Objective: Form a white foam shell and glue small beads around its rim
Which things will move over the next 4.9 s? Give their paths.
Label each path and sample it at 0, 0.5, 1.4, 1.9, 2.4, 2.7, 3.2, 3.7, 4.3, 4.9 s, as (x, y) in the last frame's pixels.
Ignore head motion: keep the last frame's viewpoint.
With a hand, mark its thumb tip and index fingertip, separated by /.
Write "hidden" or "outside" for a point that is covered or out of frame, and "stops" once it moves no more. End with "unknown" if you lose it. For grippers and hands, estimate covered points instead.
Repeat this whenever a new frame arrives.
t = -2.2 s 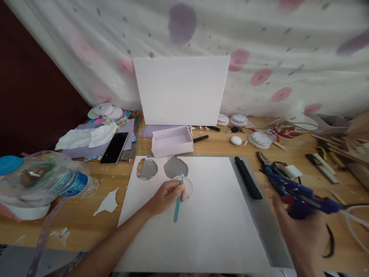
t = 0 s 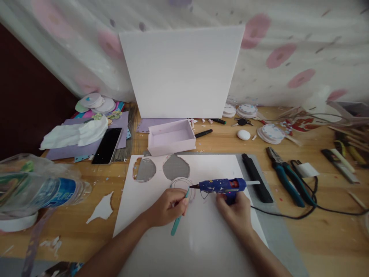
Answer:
blue hot glue gun: (223, 187) (250, 193) (303, 204) stops
teal tweezers: (180, 212) (179, 212) (208, 248) (224, 215) (216, 212) (213, 211) (213, 211) (213, 210) (212, 211) (264, 216)
left hand: (188, 199)/(180, 215) (187, 198)/(180, 214) (204, 214)/(196, 239) (188, 220)/(195, 181) (188, 212)/(191, 178) (188, 212)/(191, 179) (188, 212)/(191, 178) (188, 211)/(191, 179) (189, 212)/(192, 179) (161, 158)/(161, 146)

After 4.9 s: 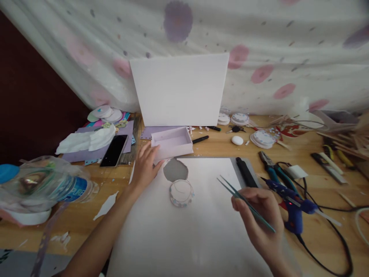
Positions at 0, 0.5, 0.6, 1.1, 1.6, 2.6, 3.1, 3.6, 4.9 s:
teal tweezers: (246, 203) (208, 167) (201, 163) (188, 161) (200, 158) (192, 158) (219, 174) (217, 177) (203, 180)
shallow lilac box: (172, 143) (174, 150) (174, 150) (176, 151) (175, 148) (175, 149) (174, 142) stops
tiny bead: hidden hidden hidden hidden hidden hidden (198, 165) (196, 169) (185, 176)
left hand: (162, 160)/(162, 149) (161, 169)/(168, 169) (161, 169)/(168, 169) (161, 169)/(168, 169) (161, 166)/(167, 167) (160, 164)/(166, 168) (166, 161)/(167, 149) (183, 208)/(192, 178) (182, 175)/(185, 177)
right hand: (239, 201)/(244, 199) (203, 168)/(204, 167) (196, 164)/(198, 163) (184, 159)/(187, 163) (195, 157)/(200, 162) (189, 156)/(192, 160) (217, 172)/(225, 178) (215, 175)/(222, 181) (202, 179)/(209, 183)

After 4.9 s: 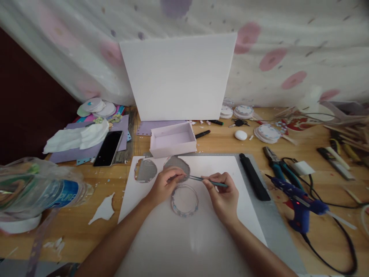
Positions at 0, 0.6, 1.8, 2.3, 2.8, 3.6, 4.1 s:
blue hot glue gun: (300, 202) (300, 202) (300, 202) (295, 192) (289, 182) (222, 184) (221, 185)
teal tweezers: (206, 181) (212, 181) (177, 209) (178, 211) stops
tiny bead: (186, 176) (190, 171) (183, 181) (183, 183) (184, 184) (187, 186) (188, 185)
left hand: (183, 175)/(187, 177) (179, 173)/(183, 175) (183, 192)/(180, 206) (184, 193)/(180, 209) (186, 195)/(181, 210) (189, 197)/(181, 210) (189, 198)/(178, 210)
right hand: (205, 180)/(212, 184) (212, 182)/(220, 189) (295, 207)/(330, 213) unknown

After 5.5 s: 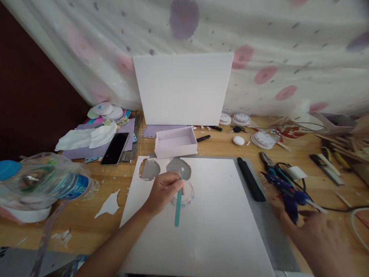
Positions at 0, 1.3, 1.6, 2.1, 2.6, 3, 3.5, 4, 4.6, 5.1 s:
teal tweezers: (179, 199) (215, 194) (213, 196) (212, 198) (215, 200) (212, 202) (209, 205) (208, 208) (231, 192) (236, 189)
tiny bead: (182, 169) (195, 187) (194, 189) (194, 189) (195, 189) (195, 190) (195, 191) (194, 190) hidden hidden
left hand: (183, 181)/(182, 196) (185, 208)/(188, 180) (184, 207)/(186, 179) (184, 208)/(186, 180) (183, 207)/(186, 180) (183, 207)/(186, 180) (182, 207)/(186, 180) (183, 207)/(186, 181) (186, 216)/(188, 174) (166, 156)/(169, 154)

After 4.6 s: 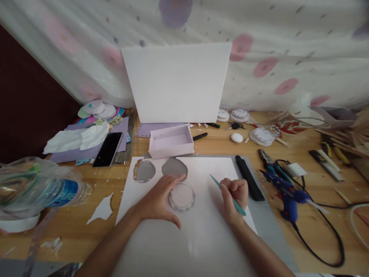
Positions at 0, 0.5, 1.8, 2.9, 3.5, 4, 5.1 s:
teal tweezers: (228, 195) (233, 191) (198, 164) (191, 156) stops
shallow lilac box: (171, 142) (173, 142) (175, 149) stops
left hand: (181, 221)/(183, 176) (161, 157)/(164, 155) (163, 169)/(169, 168) stops
right hand: (223, 184)/(232, 192) (228, 181)/(236, 186) (195, 164)/(199, 165) (192, 158)/(193, 160) stops

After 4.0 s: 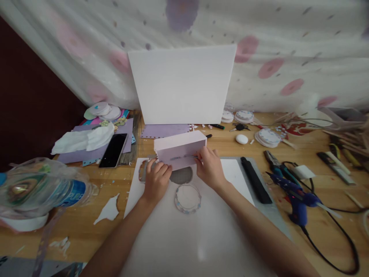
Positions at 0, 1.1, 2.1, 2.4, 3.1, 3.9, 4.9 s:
right hand: (199, 158)/(199, 160) (199, 159)/(198, 160) (201, 161)/(197, 164) (200, 160)/(194, 162) (202, 158)/(202, 161) (203, 163)/(208, 164) (200, 160)/(210, 160)

